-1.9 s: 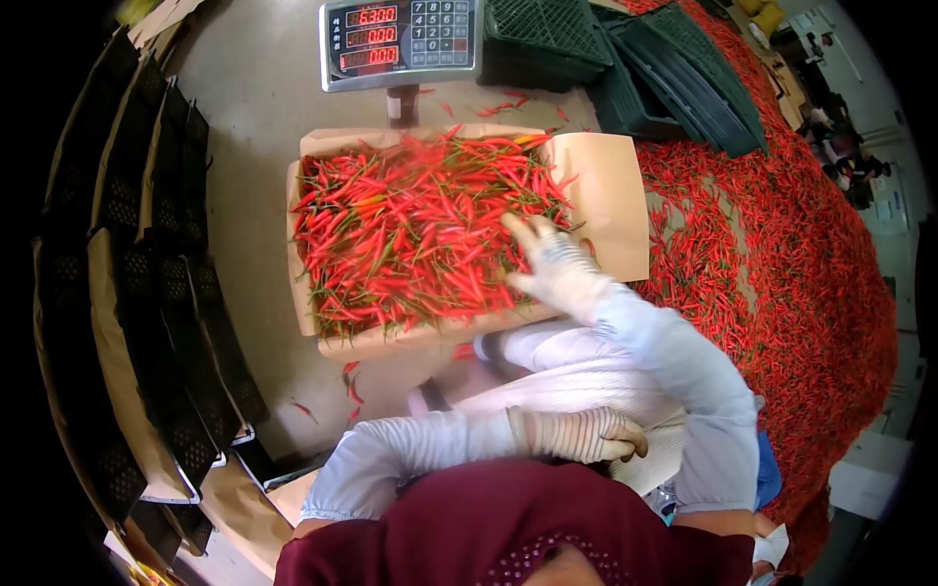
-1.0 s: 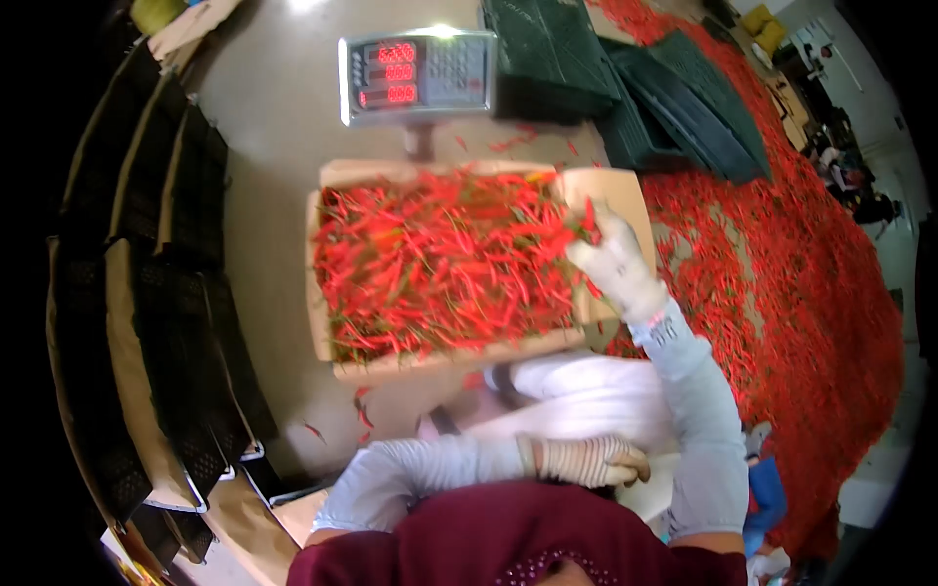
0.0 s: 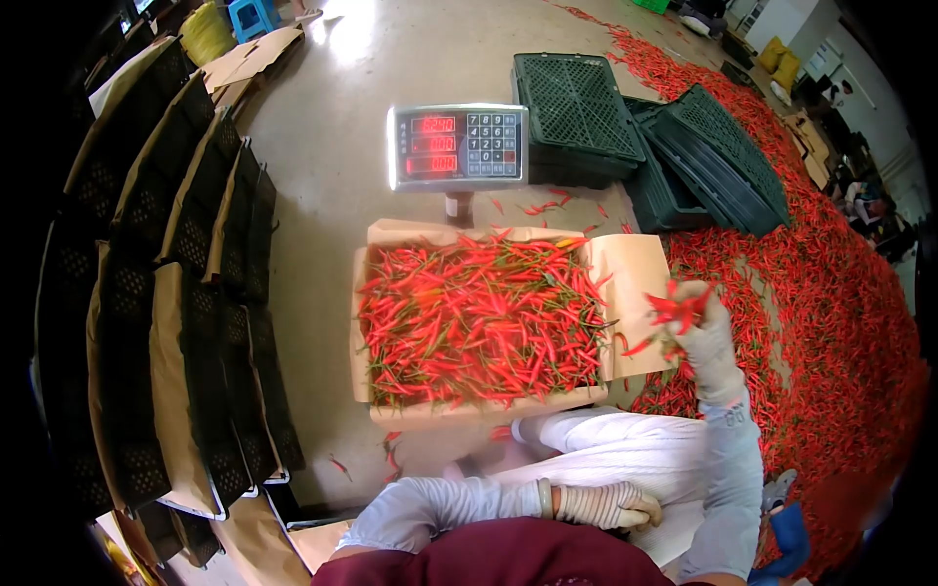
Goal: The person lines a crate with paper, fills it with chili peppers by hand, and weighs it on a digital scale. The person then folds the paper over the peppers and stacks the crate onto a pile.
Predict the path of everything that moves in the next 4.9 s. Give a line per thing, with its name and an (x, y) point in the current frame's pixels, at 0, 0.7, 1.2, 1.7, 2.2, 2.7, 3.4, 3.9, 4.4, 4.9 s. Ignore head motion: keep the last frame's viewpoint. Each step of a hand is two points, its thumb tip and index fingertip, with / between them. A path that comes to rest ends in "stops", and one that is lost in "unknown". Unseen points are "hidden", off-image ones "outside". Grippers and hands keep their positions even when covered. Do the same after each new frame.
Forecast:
large handful of red chili peppers: (673, 314) (784, 365) (710, 334) (725, 348) (769, 365) (769, 391) hidden hidden hidden hidden
left hand: (647, 522)/(648, 530) (648, 523)/(655, 528) (645, 427)/(655, 380) (570, 341)/(565, 306) (582, 430)/(582, 394) (595, 452)/(608, 423) (405, 336)/(378, 301) (429, 294)/(428, 264) (415, 330)/(403, 297) (411, 350)/(398, 317)
right hand: (684, 323)/(690, 301) (764, 361)/(768, 345) (708, 339)/(704, 308) (743, 363)/(739, 334) (767, 370)/(768, 344) (778, 383)/(773, 373) (566, 372)/(551, 330) (465, 314)/(456, 280) (542, 290)/(560, 259) (555, 267)/(567, 238)

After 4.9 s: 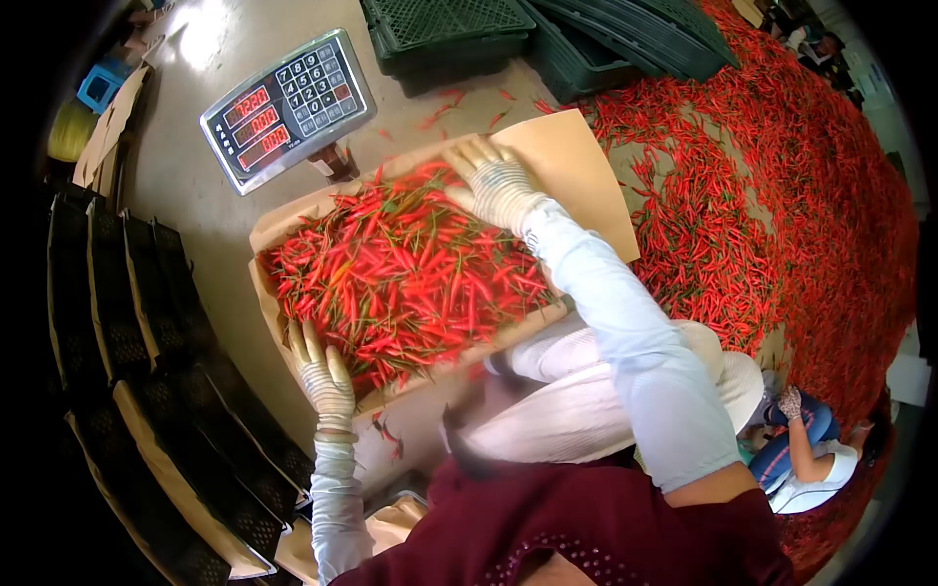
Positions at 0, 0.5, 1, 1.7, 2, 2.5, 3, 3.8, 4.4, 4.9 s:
left hand: (334, 349)/(307, 321) (349, 356)/(317, 328) (462, 385)/(456, 350) (467, 423)/(466, 393) (448, 376)/(451, 349) (399, 355)/(413, 329) (376, 378)/(390, 356) (338, 335)/(302, 311) (344, 391)/(343, 391) (342, 375)/(343, 376)
right hand: (450, 191)/(455, 150) (526, 209)/(518, 171) (546, 253)/(538, 254) (553, 243)/(544, 238) (530, 272)/(515, 268) (492, 317)/(487, 301) (484, 330)/(469, 325) (469, 237)/(472, 193) (598, 300)/(607, 294) (574, 268)/(583, 266)

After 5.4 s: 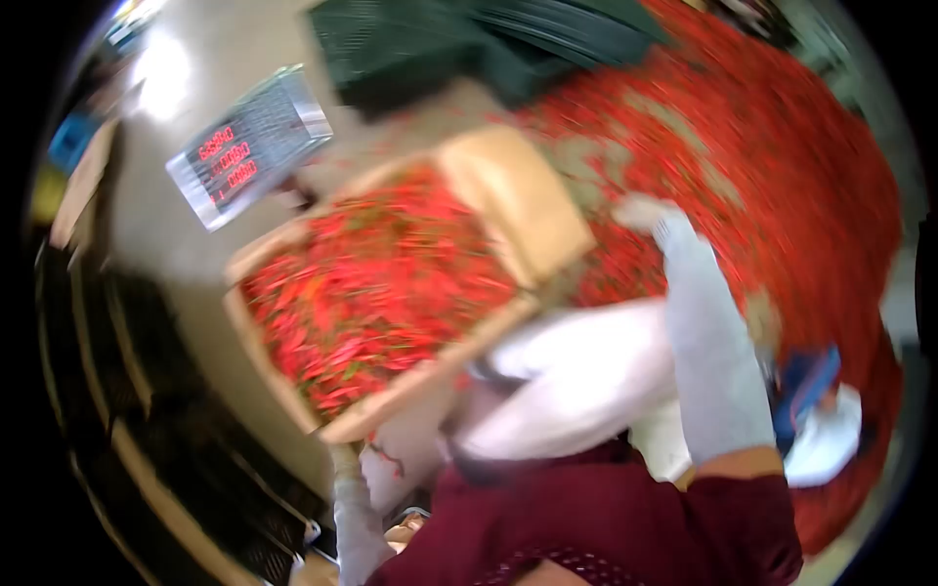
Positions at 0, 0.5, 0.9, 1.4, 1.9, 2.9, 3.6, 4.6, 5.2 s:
brown paper liner: (399, 280) (399, 280) (399, 280) (399, 280) (399, 280) (399, 280) (363, 283) (319, 294) (318, 274)
single red chili pepper: hidden hidden hidden (680, 198) (474, 207) hidden hidden hidden hidden
left hand: (355, 438)/(357, 438) (425, 452)/(427, 454) (422, 450)/(423, 451) (424, 428)/(426, 429) (417, 434)/(423, 433) (299, 439)/(300, 437) (296, 413)/(295, 405) (326, 296)/(314, 262) (361, 293)/(342, 261)
right hand: (598, 191)/(602, 192) (628, 252)/(633, 239) (626, 248)/(628, 235) (680, 187)/(664, 178) (482, 212)/(441, 184) (603, 240)/(594, 231) (481, 242)/(478, 218) (353, 337)/(329, 299) (368, 141)/(377, 142)

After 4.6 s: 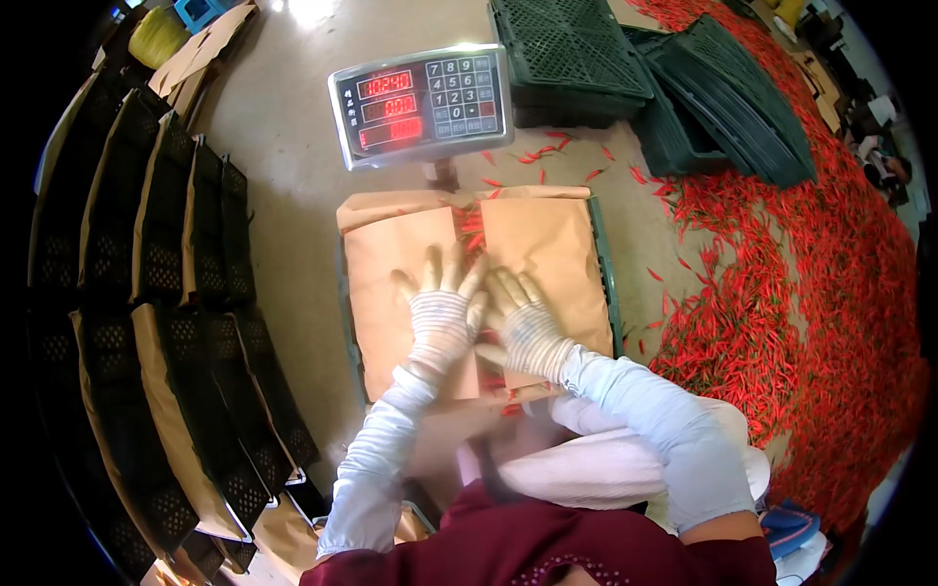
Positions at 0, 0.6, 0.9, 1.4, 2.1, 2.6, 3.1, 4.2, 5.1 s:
brown paper liner: (476, 296) (479, 286) (477, 272) (477, 278) (471, 284) (486, 295) (479, 314) (481, 321) (479, 301)
left hand: (477, 299)/(483, 261) (509, 313)/(509, 275) (508, 317)/(507, 277) (508, 316)/(510, 274) (508, 314)/(506, 273) (483, 319)/(473, 301) (434, 395)/(442, 376) (394, 390)/(420, 364) (357, 342)/(360, 340)
right hand: (481, 348)/(476, 301) (573, 175)/(574, 177) (569, 166)/(556, 133) (566, 194)/(557, 180) (482, 204)/(487, 187) (496, 349)/(493, 345) (482, 369)/(478, 362) (599, 426)/(582, 405) (629, 272)/(594, 285)

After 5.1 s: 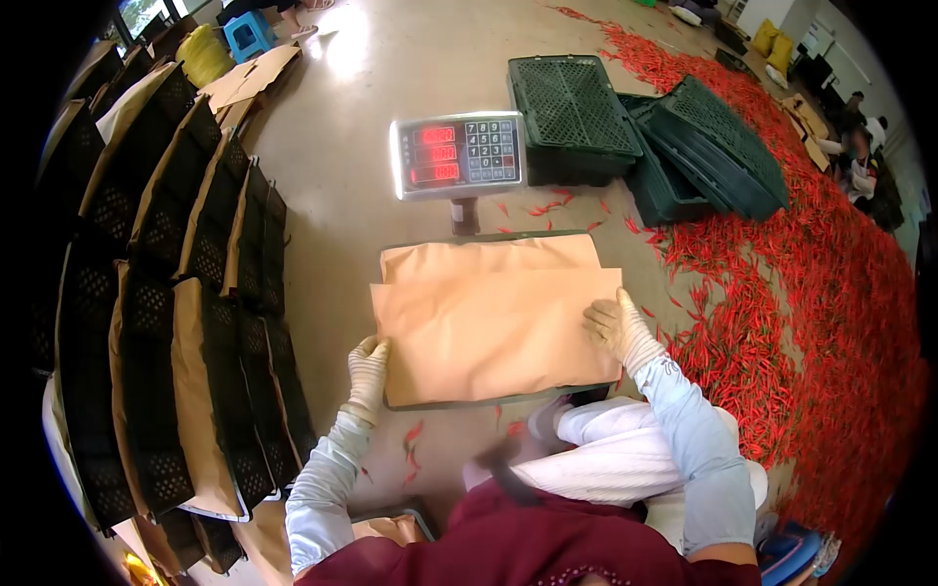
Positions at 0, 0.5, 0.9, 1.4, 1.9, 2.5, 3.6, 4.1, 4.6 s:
brown paper liner: (495, 321) (496, 321) (497, 322) (496, 323) (497, 374) (508, 381) stops
small bunch of red chili peppers: hidden hidden hidden hidden hidden hidden (515, 385) (635, 363) (509, 388)
left hand: (390, 342)/(391, 342) (387, 342)/(373, 340) (384, 344)/(370, 341) (379, 344)/(373, 338) (439, 450)/(441, 446) (426, 441)/(435, 425) (419, 427)/(430, 416) (415, 425)/(425, 415) (429, 424)/(439, 413)
right hand: (620, 291)/(592, 306) (629, 295)/(617, 298) (632, 294)/(621, 297) (641, 287)/(649, 272) (594, 347)/(589, 344) (475, 378)/(476, 376) (534, 385)/(520, 369) (677, 340)/(665, 321) (518, 395)/(529, 391)

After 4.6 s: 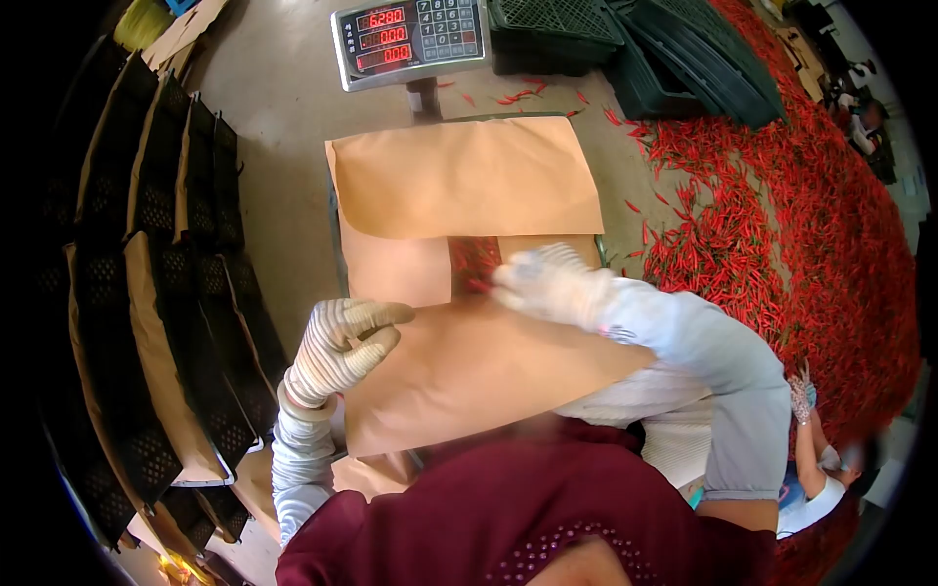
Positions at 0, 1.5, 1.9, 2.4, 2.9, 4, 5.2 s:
dark green crate of chili peppers: (466, 212) (466, 212) (466, 212) (466, 212) (466, 212) (531, 201) (485, 208)
brown paper liner: (472, 274) (472, 274) (472, 274) (480, 204) (452, 202) (538, 191) (479, 210)
small bunch of red chili peppers: (484, 286) (572, 259) hidden hidden hidden hidden hidden
left hand: (388, 337)/(399, 322) (374, 317)/(384, 299) (345, 359)/(344, 321) (351, 224)/(349, 213) (311, 226)/(310, 216) (353, 207)/(352, 206) (340, 199)/(322, 211)
right hand: (495, 293)/(508, 288) (586, 265)/(588, 266) (683, 300)/(672, 249) (609, 193)/(609, 175) (588, 176)/(593, 175) (581, 178)/(581, 178) (559, 163)/(570, 165)

